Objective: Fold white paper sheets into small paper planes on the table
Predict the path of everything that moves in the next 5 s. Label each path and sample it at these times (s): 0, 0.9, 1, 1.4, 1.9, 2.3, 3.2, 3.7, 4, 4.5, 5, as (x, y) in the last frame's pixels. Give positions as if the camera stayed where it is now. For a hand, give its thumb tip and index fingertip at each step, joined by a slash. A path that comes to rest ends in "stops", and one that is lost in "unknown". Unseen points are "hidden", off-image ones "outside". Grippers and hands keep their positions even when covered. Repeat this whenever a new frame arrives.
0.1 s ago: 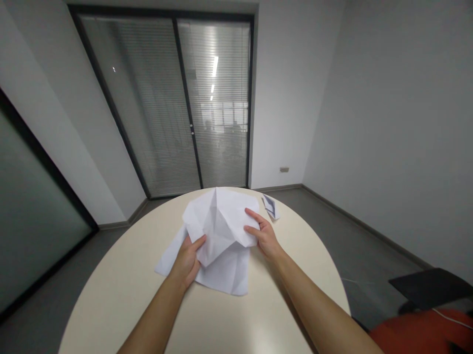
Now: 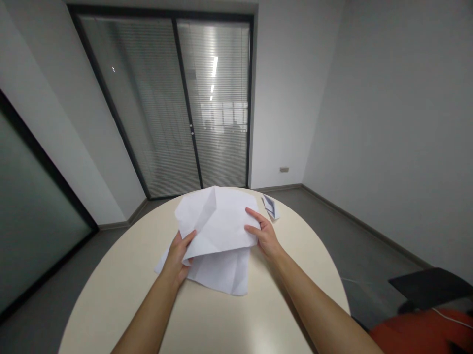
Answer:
creased white paper sheet: (217, 222) (210, 255) (212, 255) (214, 252) (213, 252) (216, 250) (213, 261) stops
white paper sheet with fold lines: (271, 207) (271, 207) (271, 207) (271, 207) (271, 207) (271, 207) (269, 204) (224, 220) (218, 233) stops
left hand: (199, 231)/(196, 221) (174, 242)/(173, 235) (175, 244)/(176, 236) (176, 240)/(181, 233) (175, 238)/(175, 232) (211, 247)/(212, 235) (221, 260)/(225, 249) (210, 233)/(192, 220) (199, 228)/(202, 227) (201, 229)/(205, 230) (196, 228)/(200, 228)
right hand: (245, 226)/(246, 211) (235, 241)/(229, 246) (238, 233)/(235, 240) (238, 246)/(236, 238) (244, 234)/(241, 232) (247, 232)/(244, 230) (270, 219)/(269, 214) (246, 221)/(244, 220) (238, 235)/(231, 231) (239, 226)/(237, 226) (239, 230)/(238, 234)

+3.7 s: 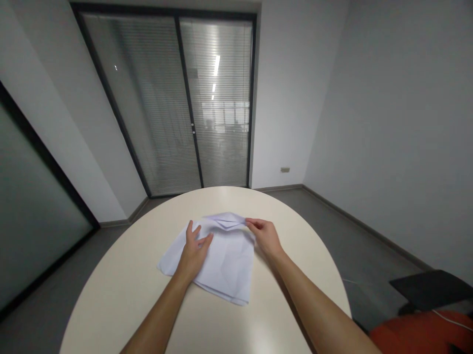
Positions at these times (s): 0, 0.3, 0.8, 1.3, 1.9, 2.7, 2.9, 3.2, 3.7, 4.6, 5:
white paper sheet with fold lines: (225, 221) (218, 234) (220, 232) (217, 231) (218, 233) (221, 238) (221, 238) (221, 238) (221, 238) (228, 245) (233, 245)
left hand: (210, 233)/(193, 220) (199, 228)/(202, 228) (201, 230)/(205, 230) (196, 229)/(200, 229) (203, 230)/(205, 231) (211, 233)/(203, 224) (211, 239)/(205, 224) (205, 239)/(205, 227) (202, 230)/(205, 237) (208, 235)/(212, 236) (218, 241)/(217, 231)
right hand: (246, 222)/(244, 221) (238, 236)/(231, 232) (239, 227)/(237, 227) (239, 231)/(238, 235) (233, 237)/(227, 228) (235, 234)/(228, 236) (237, 236)/(230, 225) (241, 232)/(236, 224) (242, 226)/(241, 230) (250, 219)/(249, 223) (253, 220)/(247, 215)

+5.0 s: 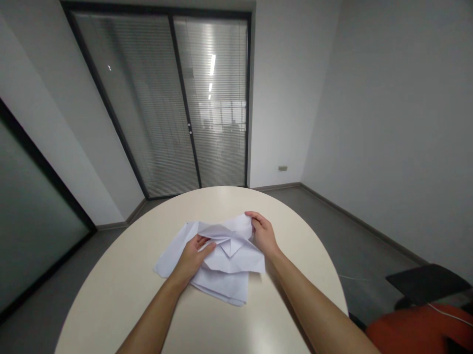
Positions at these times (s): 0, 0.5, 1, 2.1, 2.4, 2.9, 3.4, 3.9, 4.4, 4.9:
white paper sheet with fold lines: (231, 246) (234, 239) (228, 234) (222, 256) (230, 264) (227, 241) (215, 262) (222, 267) (235, 266) (236, 274)
stack of white paper sheets: hidden hidden hidden hidden hidden hidden hidden hidden (244, 305) (248, 324)
left hand: (216, 242)/(215, 232) (222, 252)/(217, 230) (209, 233)/(215, 233) (197, 235)/(200, 229) (205, 238)/(209, 232) (198, 229)/(196, 228) (186, 243)/(190, 233) (188, 246)/(197, 232) (240, 248)/(238, 230) (246, 275)/(242, 261)
right hand: (251, 220)/(245, 215) (250, 220)/(249, 206) (250, 219)/(247, 213) (250, 220)/(235, 230) (237, 232)/(234, 218) (249, 217)/(247, 213) (242, 232)/(238, 226) (251, 236)/(245, 234) (270, 232)/(262, 231) (267, 247)/(263, 244)

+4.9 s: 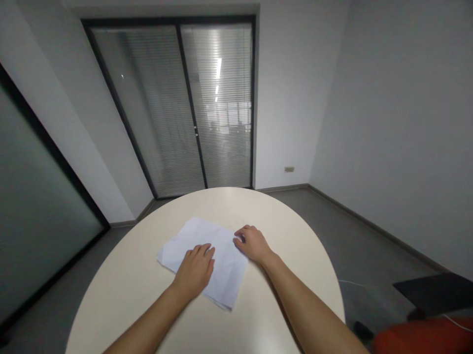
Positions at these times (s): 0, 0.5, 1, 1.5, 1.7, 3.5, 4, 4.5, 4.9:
white paper sheet with fold lines: (207, 259) (187, 260) (191, 251) (193, 239) (188, 234) hidden (132, 237) (133, 239) (136, 230)
stack of white paper sheets: (210, 294) (187, 269) (192, 260) (192, 243) (187, 239) hidden (132, 241) (131, 244) (136, 234)
left hand: (213, 259)/(214, 250) (217, 310)/(220, 260) (185, 281)/(201, 275) (163, 244)/(166, 246) (151, 236)/(151, 235) unknown
right hand: (236, 239)/(235, 237) (226, 254)/(221, 254) (231, 252)/(224, 252) (230, 241)/(230, 237) (234, 230)/(236, 232) (237, 231)/(238, 221) (230, 244)/(233, 230) (221, 235)/(228, 228) (213, 230)/(216, 223)

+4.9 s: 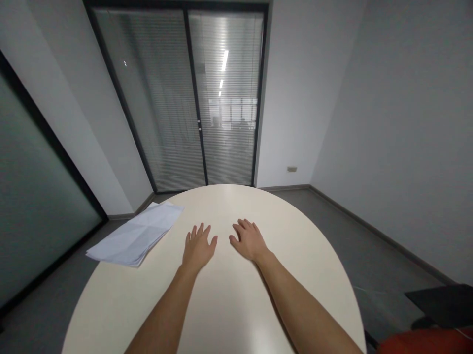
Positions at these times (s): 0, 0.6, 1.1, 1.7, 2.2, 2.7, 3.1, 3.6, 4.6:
white paper sheet with fold lines: (137, 235) (137, 235) (137, 235) (137, 235) (137, 233) (146, 232) (157, 230) (188, 228) (230, 256)
stack of white paper sheets: (136, 240) (136, 240) (136, 240) (136, 240) (136, 240) (142, 238) (150, 238) (142, 235) (142, 235)

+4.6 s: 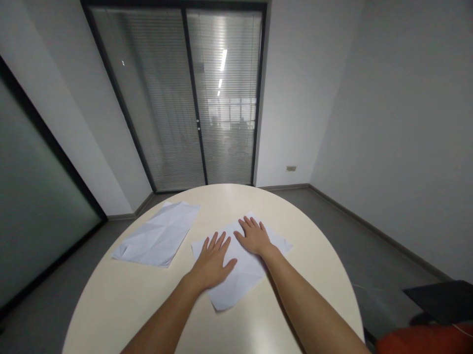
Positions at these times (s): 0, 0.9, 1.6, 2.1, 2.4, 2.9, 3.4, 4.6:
white paper sheet with fold lines: (238, 259) (231, 248) (226, 246) (222, 242) (221, 236) (224, 235) (224, 235) (224, 228)
left hand: (234, 260)/(230, 238) (216, 244)/(214, 233) (213, 243)/(215, 229) (218, 245)/(216, 233) (215, 242)/(214, 234) (223, 250)/(224, 235) (227, 250)/(226, 235) (214, 245)/(216, 243)
right hand: (236, 231)/(240, 220) (243, 229)/(250, 219) (229, 241)/(235, 226) (229, 244)/(225, 236) (228, 267)/(226, 237) (233, 270)/(229, 237) (240, 275)/(230, 241) (249, 239)/(250, 241)

